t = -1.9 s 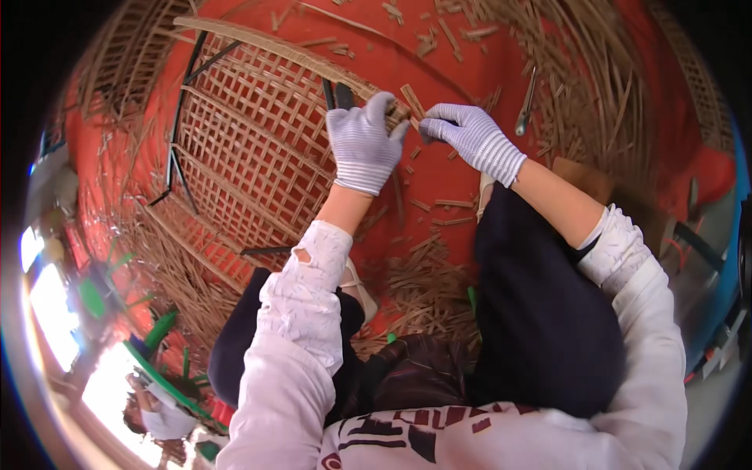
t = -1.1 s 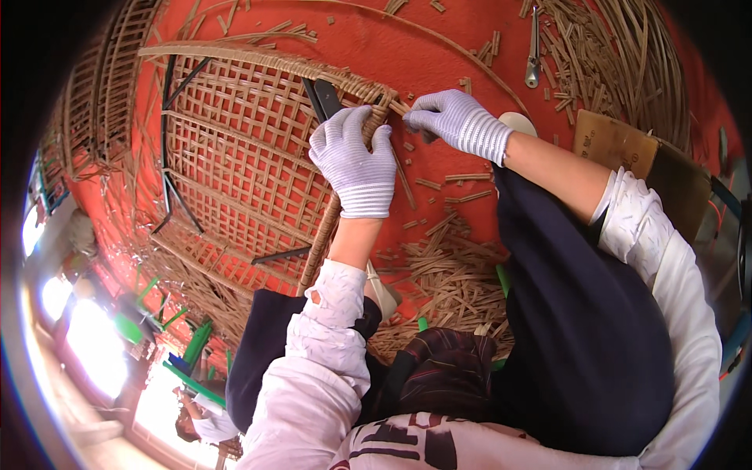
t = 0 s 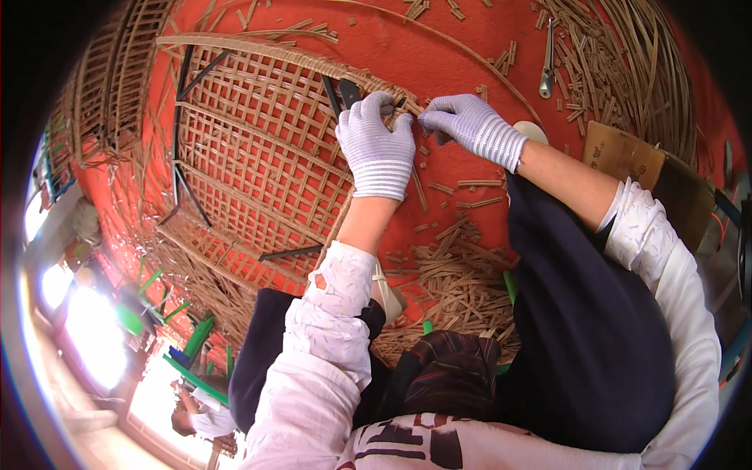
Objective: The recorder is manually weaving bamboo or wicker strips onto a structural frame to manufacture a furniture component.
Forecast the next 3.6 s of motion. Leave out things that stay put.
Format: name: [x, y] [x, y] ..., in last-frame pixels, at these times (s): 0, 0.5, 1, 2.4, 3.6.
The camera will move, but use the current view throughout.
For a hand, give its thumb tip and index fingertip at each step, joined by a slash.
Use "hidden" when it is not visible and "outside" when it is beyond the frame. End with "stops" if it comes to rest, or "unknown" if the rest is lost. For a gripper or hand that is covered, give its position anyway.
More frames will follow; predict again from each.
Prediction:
woven wicker panel on black metal frame: [259, 150] [264, 147] [265, 152] [265, 152] [261, 166]
long wicker weaving strip: [414, 108] [412, 108] [424, 94] [442, 128] hidden
left hand: [404, 115]/[391, 100] [390, 113]/[384, 106] [449, 128]/[442, 116] [431, 116]/[444, 121] [403, 143]/[413, 142]
right hand: [421, 115]/[428, 129] [414, 111]/[424, 127] [430, 108]/[426, 106] [450, 116]/[447, 125] [681, 252]/[684, 241]

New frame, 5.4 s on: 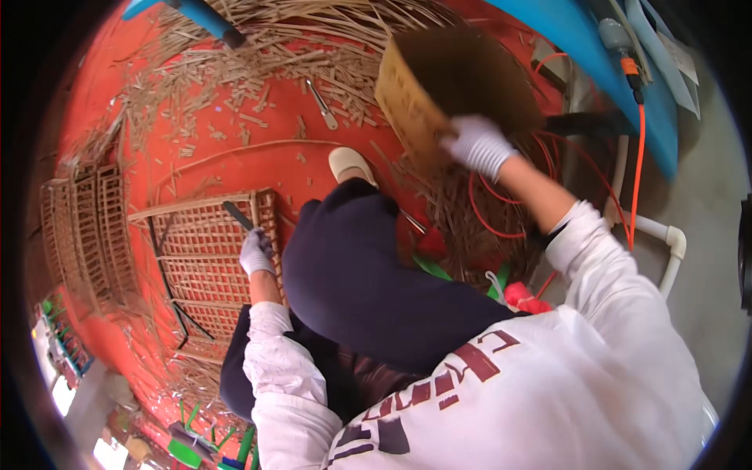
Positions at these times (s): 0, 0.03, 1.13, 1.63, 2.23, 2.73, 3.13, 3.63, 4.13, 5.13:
woven wicker panel on black metal frame: [206, 268] [206, 267] [208, 259] [204, 252] [205, 268] [211, 276] [210, 279] [212, 281] stops
long wicker weaving strip: hidden hidden [278, 217] [271, 206] [271, 204] [270, 206] [268, 209] hidden hidden hidden
open cardboard box: [456, 96] [458, 93] [414, 66] stops
pointed metal weaving tool: [321, 105] [321, 105] [321, 105] [317, 104] [289, 146] [264, 193] [263, 198] [263, 198] [267, 197] [260, 200]
left hand: [251, 228]/[260, 227] [252, 228]/[261, 226] [262, 218]/[272, 217] [260, 220]/[270, 218] [262, 212]/[270, 211] [258, 216]/[254, 219] stops
right hand: [442, 148]/[447, 142] [449, 131]/[454, 127] [419, 192]/[425, 193] [319, 113]/[334, 112] [360, 88]/[363, 92] [270, 195]/[277, 192] [273, 195]/[283, 203] [272, 195]/[280, 202] stops

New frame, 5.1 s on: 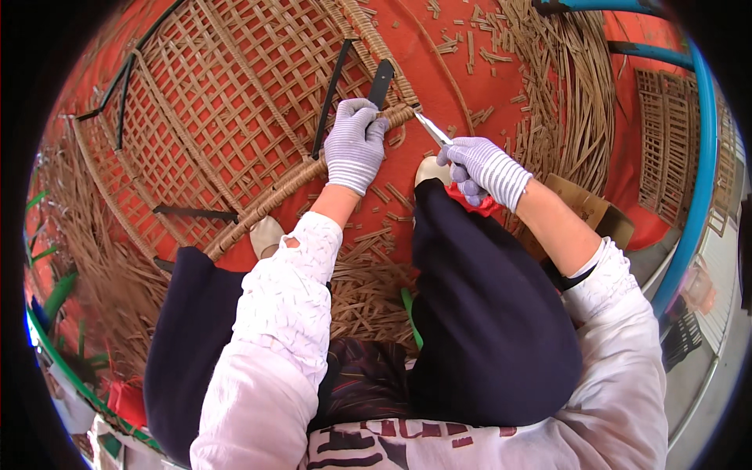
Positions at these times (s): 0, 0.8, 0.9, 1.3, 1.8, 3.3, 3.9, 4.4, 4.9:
woven wicker panel on black metal frame: [221, 103] [220, 106] [221, 105] [222, 106] [219, 108] [224, 98] [231, 90] stops
long wicker weaving strip: hidden hidden hidden hidden hidden hidden hidden [435, 129] [418, 117]
pointed metal weaving tool: [439, 135] [435, 129] [436, 127] [439, 127] [437, 127] [420, 127] [424, 128] [427, 149] [417, 130]
left hand: [384, 119]/[375, 114] [386, 120]/[378, 116] [385, 120]/[378, 115] [387, 121]/[378, 117] [387, 121]/[379, 118] [384, 121]/[376, 117] [411, 140]/[409, 143] [409, 126]/[419, 133] [422, 135]/[430, 138]
right hand: [449, 150]/[446, 159] [444, 143]/[440, 155] [447, 142]/[444, 154] [450, 142]/[445, 153] [451, 144]/[447, 155] [426, 138]/[422, 150] [432, 137]/[422, 150] [442, 142]/[433, 146] [427, 123]/[419, 137]

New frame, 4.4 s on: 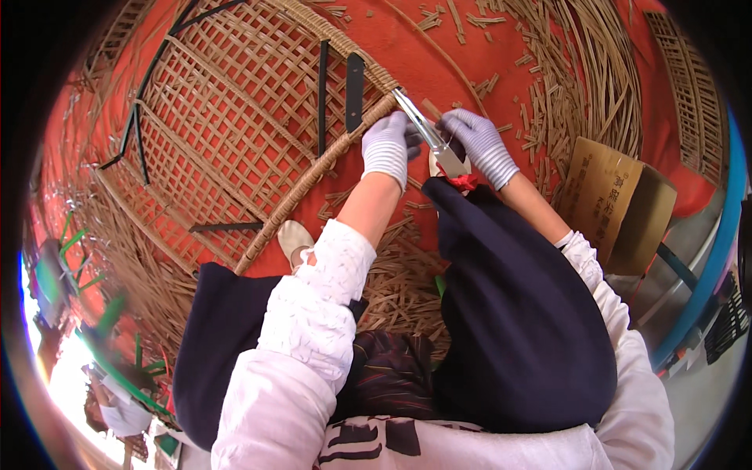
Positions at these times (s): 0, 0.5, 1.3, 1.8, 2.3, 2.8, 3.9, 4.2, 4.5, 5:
long wicker weaving strip: [431, 109] [405, 101] hidden hidden [396, 91] [394, 87] [393, 89] [393, 89] [419, 81] [396, 91]
pointed metal weaving tool: [428, 132] [401, 116] [397, 108] [400, 115] [336, 94] [353, 106] stops
left hand: [403, 111]/[417, 117] [407, 120]/[414, 121] [406, 118]/[411, 115] [408, 131]/[414, 132] [352, 110]/[343, 111] [361, 127]/[341, 122] stops
right hand: [441, 121]/[435, 126] [416, 105]/[412, 121] [400, 101]/[404, 117] [399, 94]/[397, 108] [398, 90]/[394, 105] [398, 86]/[396, 101] [396, 86]/[402, 95] [400, 86]/[405, 96] [425, 84]/[421, 96] [404, 93]/[405, 107]

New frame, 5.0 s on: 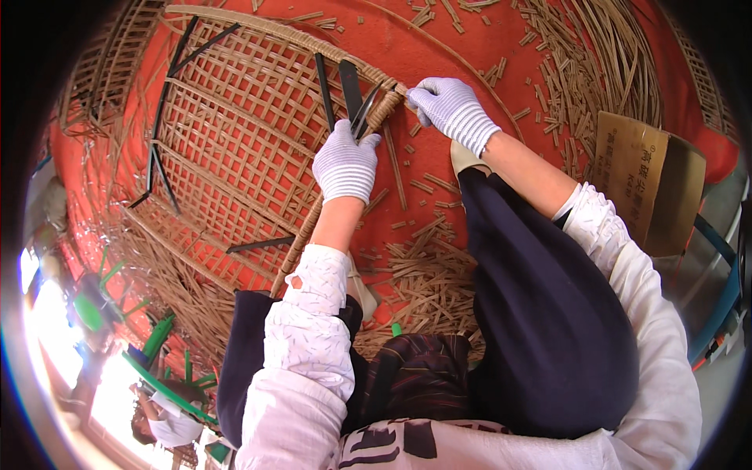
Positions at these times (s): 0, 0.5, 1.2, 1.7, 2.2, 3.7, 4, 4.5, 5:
woven wicker panel on black metal frame: [243, 141] [242, 141] [246, 138] [246, 138] [246, 138] [232, 157] stops
long wicker weaving strip: [402, 90] [402, 89] [434, 115] [452, 131] [437, 163] hidden hidden hidden hidden
pointed metal weaving tool: [364, 113] [364, 114] [369, 78] [485, 76] [464, 98] [445, 96] [442, 99] stops
right hand: [410, 91]/[414, 106] [409, 89]/[413, 106] [398, 112]/[396, 124] [504, 94]/[490, 98] [492, 109]/[485, 120] [468, 100]/[469, 109] [474, 105]/[466, 104] [458, 101]/[463, 102] [454, 106]/[460, 114]

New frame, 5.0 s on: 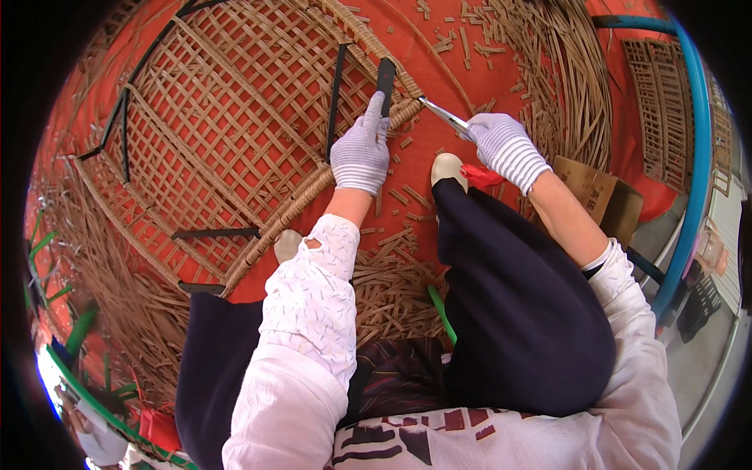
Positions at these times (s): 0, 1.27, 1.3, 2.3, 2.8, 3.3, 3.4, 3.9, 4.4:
long wicker weaving strip: hidden hidden hidden hidden hidden [414, 127] [425, 124] [432, 145] [433, 142]
pointed metal weaving tool: [454, 121] [432, 121] [432, 122] [435, 120] [441, 114] stops
left hand: [384, 122]/[377, 95] [381, 125]/[376, 92] [382, 125]/[376, 92] [381, 125]/[377, 92] [402, 134]/[403, 110] [437, 134]/[438, 128] [439, 146]/[441, 139] [463, 186]/[465, 174] [446, 184]/[465, 163]
right hand: [468, 128]/[466, 136] [448, 129]/[445, 131] stops

